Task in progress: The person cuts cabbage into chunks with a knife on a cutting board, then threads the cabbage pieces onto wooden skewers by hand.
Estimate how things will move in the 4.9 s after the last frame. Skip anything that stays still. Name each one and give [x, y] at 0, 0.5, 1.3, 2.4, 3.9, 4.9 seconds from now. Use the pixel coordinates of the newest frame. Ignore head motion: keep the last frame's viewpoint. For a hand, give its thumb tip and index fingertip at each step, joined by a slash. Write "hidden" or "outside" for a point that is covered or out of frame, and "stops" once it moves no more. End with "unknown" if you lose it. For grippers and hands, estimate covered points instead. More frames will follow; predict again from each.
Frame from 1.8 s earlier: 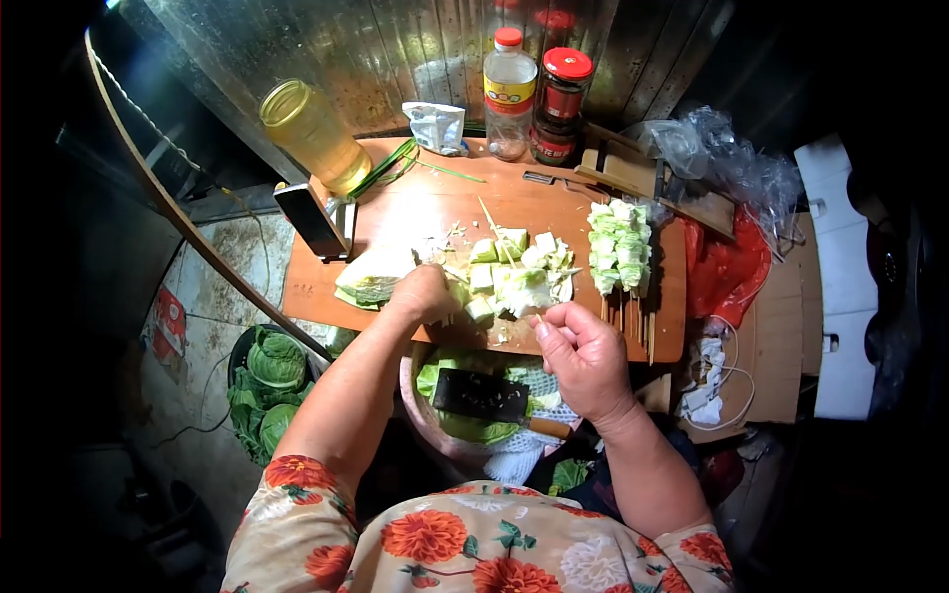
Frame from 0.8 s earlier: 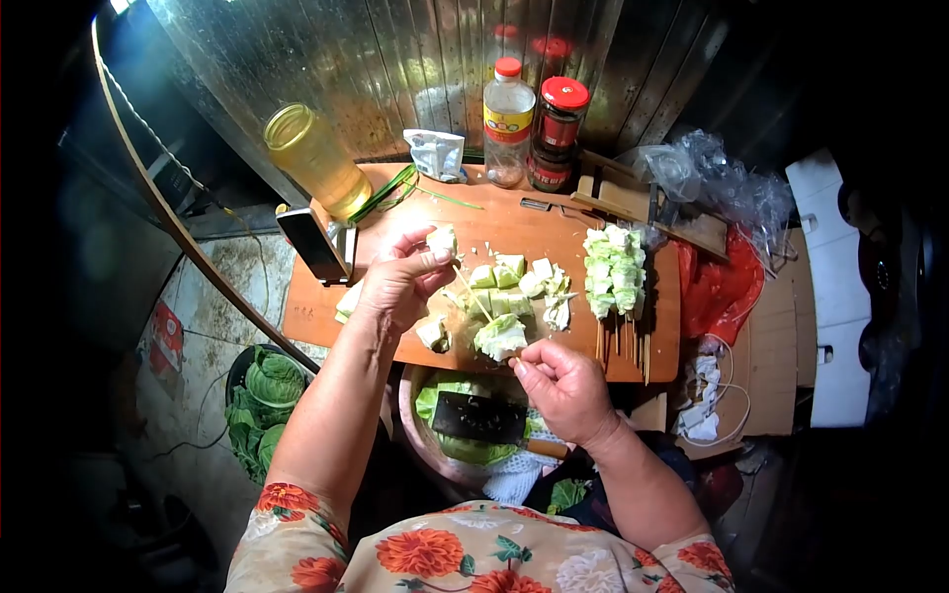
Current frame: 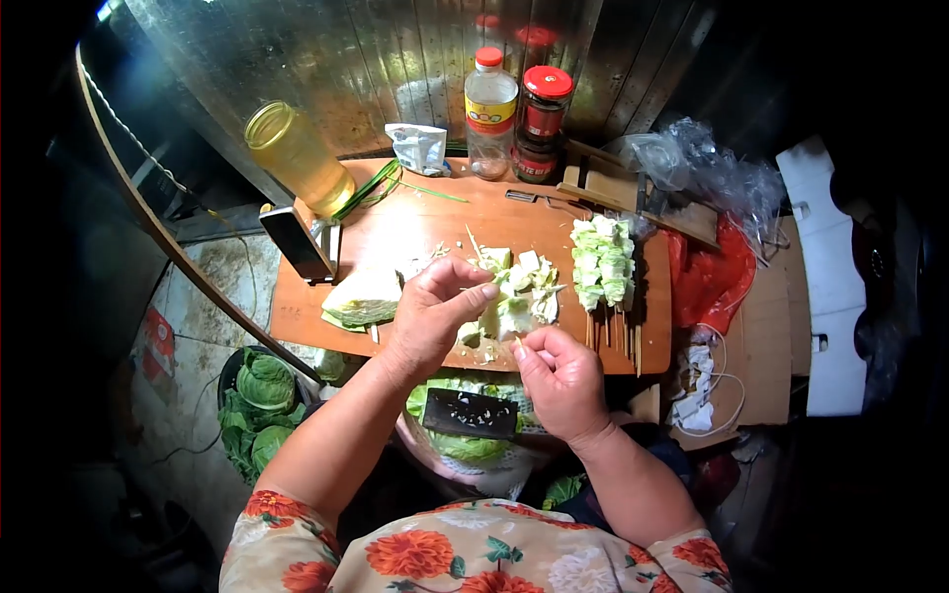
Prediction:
wooden skewer loaded with cabbage: [506, 308] [494, 307] [464, 325] [486, 321] [516, 291] [470, 320]
cabbage chunk: [416, 329] [416, 329] [412, 268] [470, 283] [503, 261] [450, 299]
left hand: [489, 289]/[483, 282] [424, 294]/[422, 289] [407, 258]/[407, 261] [455, 288]/[457, 268] [451, 289]/[449, 288] [394, 248]/[396, 235]
right hand: [517, 347]/[518, 356] [513, 346]/[514, 357] [494, 368]/[495, 370] [506, 365]/[509, 372] [531, 335]/[517, 345] [502, 373]/[494, 382]

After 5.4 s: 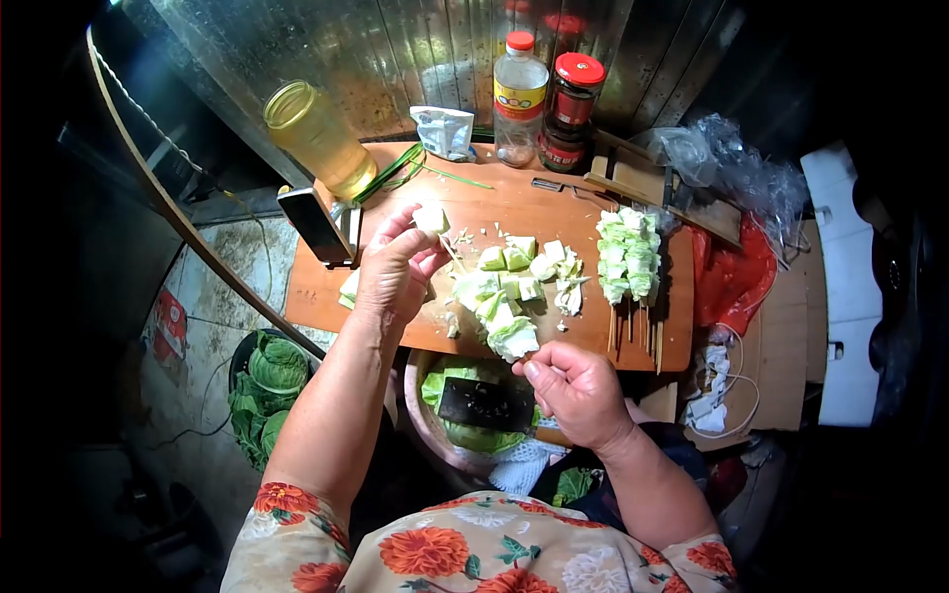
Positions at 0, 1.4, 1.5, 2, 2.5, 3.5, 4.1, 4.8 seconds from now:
wooden skewer loaded with cabbage: [497, 311] [512, 293] [509, 291] [565, 253] [537, 268] [383, 246] [451, 269] [430, 274]
cleaver with wooden handle: [489, 406] [489, 406] [489, 406] [489, 406] [489, 406] [477, 411] [453, 317] [488, 320]
cabbage chunk: [432, 221] [487, 238] [483, 234] [551, 194] [517, 213] [341, 217] [365, 235] [396, 256]
left hand: [426, 231]/[417, 206] [483, 242]/[473, 226] [480, 240]/[470, 219] [459, 234]/[457, 229] [537, 275]/[541, 262] [395, 254]/[380, 220] [450, 284]/[453, 280] [435, 269]/[442, 259]
right hand: [526, 368]/[519, 377] [536, 351]/[524, 365] [536, 351]/[522, 363] [594, 322]/[570, 330] [571, 338]/[548, 345] [537, 440]/[542, 425] [520, 384]/[540, 374] [555, 388]/[561, 370]

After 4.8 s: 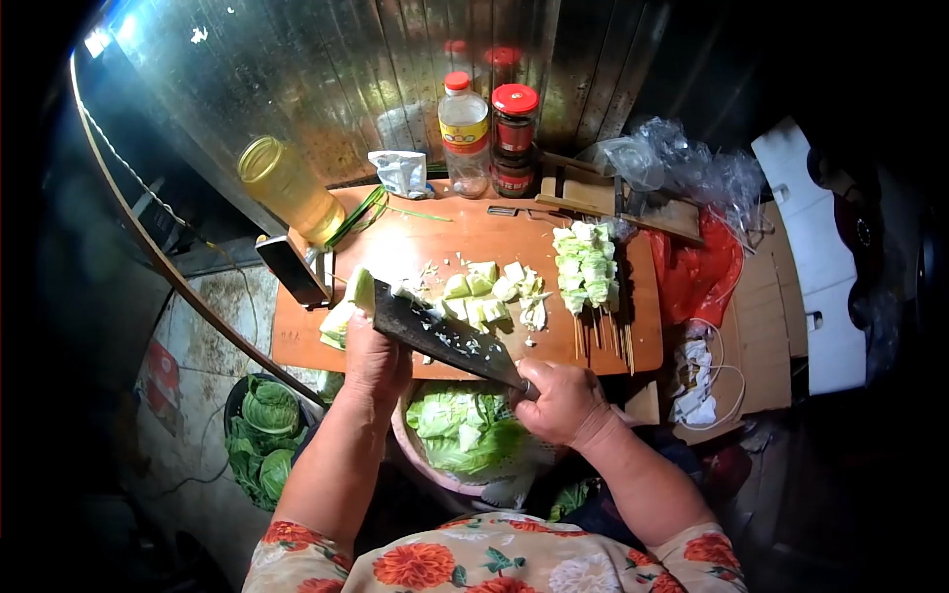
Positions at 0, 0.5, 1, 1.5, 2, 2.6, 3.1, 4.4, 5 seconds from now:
wooden skewer loaded with cabbage: [391, 302] [411, 312] [447, 303] [449, 312] [411, 297] [407, 297] [384, 304] [430, 313] [456, 324]
cleaver with wooden handle: [443, 337] [473, 290] [484, 276] [473, 279] [415, 344] [426, 341] [474, 323] [469, 430] [476, 430]
cabbage chunk: [360, 289] [370, 287] [423, 269] [420, 277] [385, 283] [359, 282] [335, 281] [399, 286] [435, 277]
left hand: [395, 297]/[402, 288] [430, 330]/[414, 290] [423, 342]/[442, 286] [451, 348]/[458, 291] [415, 321]/[416, 313] [421, 317]/[418, 307] [397, 324]/[389, 286] [438, 348]/[440, 289] [443, 342]/[458, 290]
right hand: [518, 394]/[522, 378] [508, 374]/[516, 363] [502, 377]/[505, 371] [496, 391]/[499, 383] [491, 404]/[501, 388] [498, 400]/[508, 389] [519, 386]/[528, 379] [531, 443]/[526, 435] [480, 391]/[473, 394]

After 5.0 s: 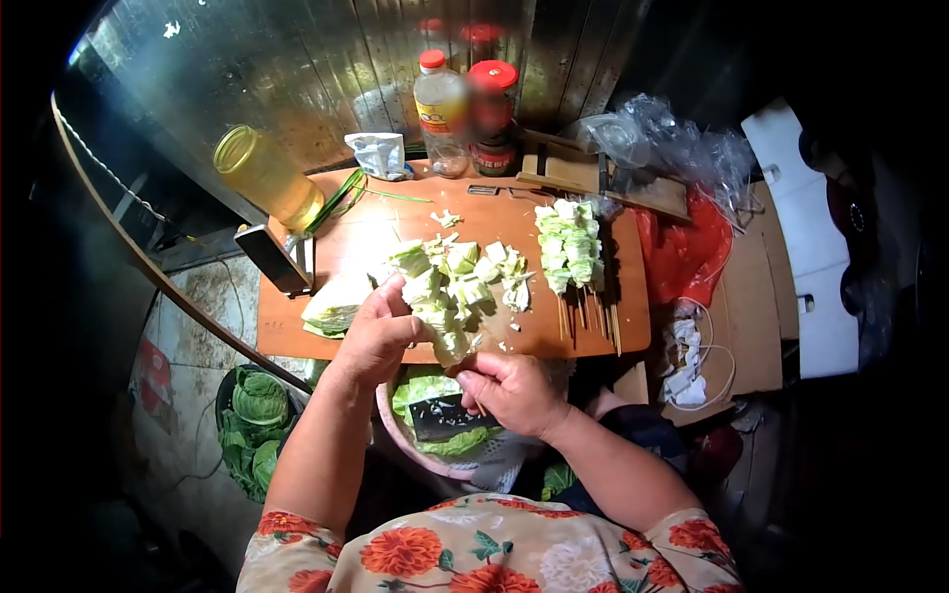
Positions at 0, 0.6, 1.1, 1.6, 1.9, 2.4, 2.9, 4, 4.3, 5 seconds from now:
wooden skewer loaded with cabbage: [433, 308] [580, 191] [627, 172] [611, 176] [581, 174] [421, 234] [364, 242] [410, 257] [415, 258] [428, 274]
cabbage chunk: [411, 261] [576, 141] [582, 148] [566, 157] [552, 155] [434, 221] [409, 236] hidden hidden hidden
cabbage chunk: hidden hidden hidden hidden hidden [409, 200] [386, 196] [407, 208] [405, 218] [414, 229]
left hand: [420, 328]/[435, 273] [453, 255]/[453, 257] [492, 268]/[478, 266] [494, 276]/[485, 262] [494, 263]/[474, 251] [404, 207]/[400, 192] [383, 209]/[381, 191] [394, 210]/[390, 198] [395, 207]/[387, 200] [415, 221]/[397, 218]
right hand: [460, 377]/[454, 380] [578, 286]/[554, 283] [593, 288]/[569, 286] [583, 300]/[561, 300] [574, 297]/[552, 301] [513, 340]/[499, 350] [495, 348]/[483, 357] [494, 355]/[480, 364] [482, 350]/[468, 359] [468, 350]/[459, 358]

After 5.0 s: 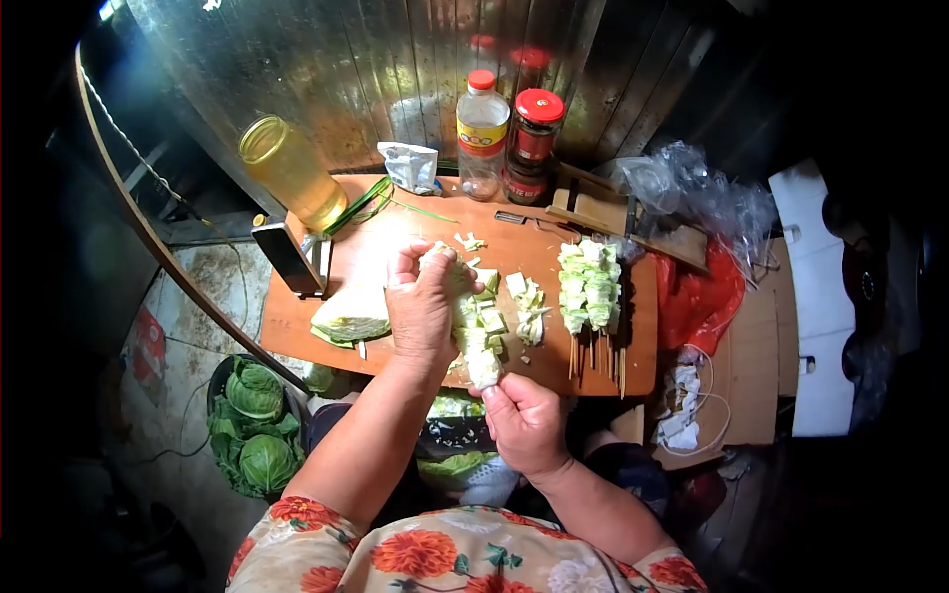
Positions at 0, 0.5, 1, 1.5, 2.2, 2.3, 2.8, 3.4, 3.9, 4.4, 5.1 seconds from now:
wooden skewer loaded with cabbage: [470, 326] [483, 324] [512, 326] [661, 305] [646, 314] stops
thin wooden skewer: hidden hidden hidden hidden hidden hidden [622, 362] [604, 305] [563, 302] [543, 305] [513, 309]
cabbage chunk: [449, 264] [459, 266] [480, 259] [655, 272] [642, 282] stops
left hand: [448, 251]/[428, 244] [461, 256]/[445, 250] [471, 258]/[458, 243] [527, 307]/[502, 250] [491, 311]/[482, 263] [482, 310]/[477, 266] [448, 309]/[444, 305] [459, 320]/[445, 314] [458, 326]/[444, 315] [454, 337]/[443, 321] [447, 338]/[429, 329]
right hand: [485, 387]/[474, 393] [490, 383]/[478, 391] [510, 387]/[500, 401] [651, 344]/[641, 343] [626, 360]/[631, 363] [628, 360]/[630, 364] [624, 366]/[630, 366] [609, 357]/[620, 361] [581, 366]/[593, 367] [569, 372]/[580, 371] [541, 372]/[552, 369]

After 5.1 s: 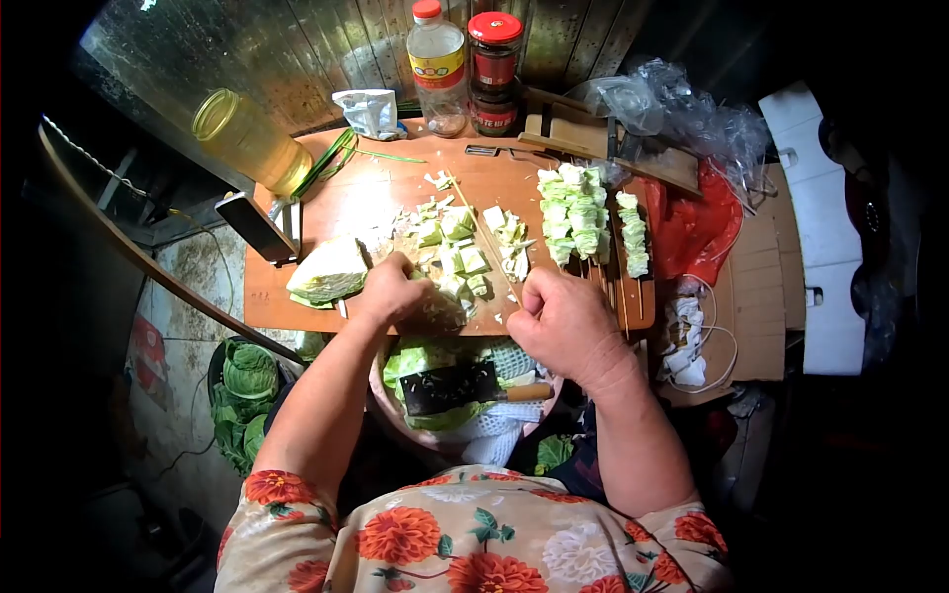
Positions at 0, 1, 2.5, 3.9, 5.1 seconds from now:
thin wooden skewer: [483, 240] [431, 278] [467, 226] [458, 233] [454, 237]
cabbage chunk: hidden [380, 210] [493, 262] [487, 272] [482, 277]
left hand: [426, 284]/[406, 277] [377, 216]/[373, 198] [435, 276]/[434, 268] [449, 258]/[451, 249] [451, 273]/[445, 260]
right hand: [522, 308]/[535, 304] [482, 341]/[496, 339] [499, 294]/[512, 299] [502, 309]/[515, 309] [499, 311]/[512, 311]

